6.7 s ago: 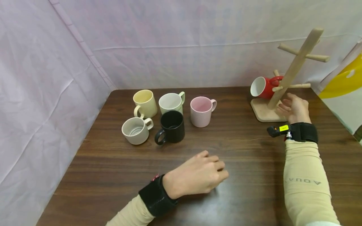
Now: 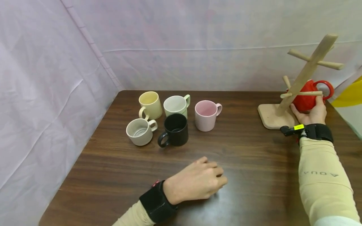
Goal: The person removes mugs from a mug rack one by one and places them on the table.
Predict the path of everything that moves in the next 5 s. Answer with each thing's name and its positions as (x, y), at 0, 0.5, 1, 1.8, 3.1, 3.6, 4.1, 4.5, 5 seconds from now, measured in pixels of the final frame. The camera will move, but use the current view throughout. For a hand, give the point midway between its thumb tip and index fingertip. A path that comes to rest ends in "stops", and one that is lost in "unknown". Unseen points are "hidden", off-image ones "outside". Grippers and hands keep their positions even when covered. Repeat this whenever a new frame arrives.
red mug with white interior: (307, 96) (320, 99) (335, 101) (336, 108) (314, 116) (307, 117) (296, 117) (284, 117) (275, 119)
left hand: (218, 184) (219, 186) (219, 189) (218, 187) (213, 177) (212, 174) (211, 173) (210, 170) (210, 168)
right hand: (313, 93) (328, 100) (340, 104) (336, 114) (315, 118) (309, 118) (296, 117) (284, 115) (276, 115)

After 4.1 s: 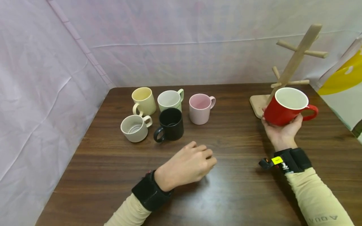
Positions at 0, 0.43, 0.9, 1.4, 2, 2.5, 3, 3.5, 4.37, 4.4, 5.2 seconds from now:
red mug with white interior: (286, 107) (275, 108) (267, 110) (256, 114) (249, 118) (243, 121) (237, 125) (229, 131) (217, 142) (216, 142) (214, 146)
left hand: (208, 164) (207, 161) (207, 160) (206, 156) (203, 152) (200, 148) (203, 137) (206, 135) (209, 141) (209, 141) (211, 147)
right hand: (286, 107) (275, 105) (268, 106) (256, 112) (250, 113) (244, 116) (239, 119) (231, 124) (220, 134) (219, 134) (216, 138)

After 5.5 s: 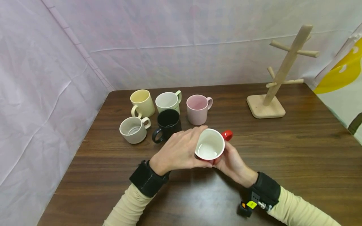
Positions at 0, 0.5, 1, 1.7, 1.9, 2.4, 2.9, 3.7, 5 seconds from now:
red mug with white interior: (210, 146) (210, 146) (205, 142) (201, 137) (201, 137) (200, 133) (200, 131) stops
left hand: (208, 146) (208, 147) (202, 144) (200, 138) (200, 137) (200, 133) (199, 130) stops
right hand: (213, 138) (212, 138) (215, 134) (217, 142) (216, 144) (216, 145) stops

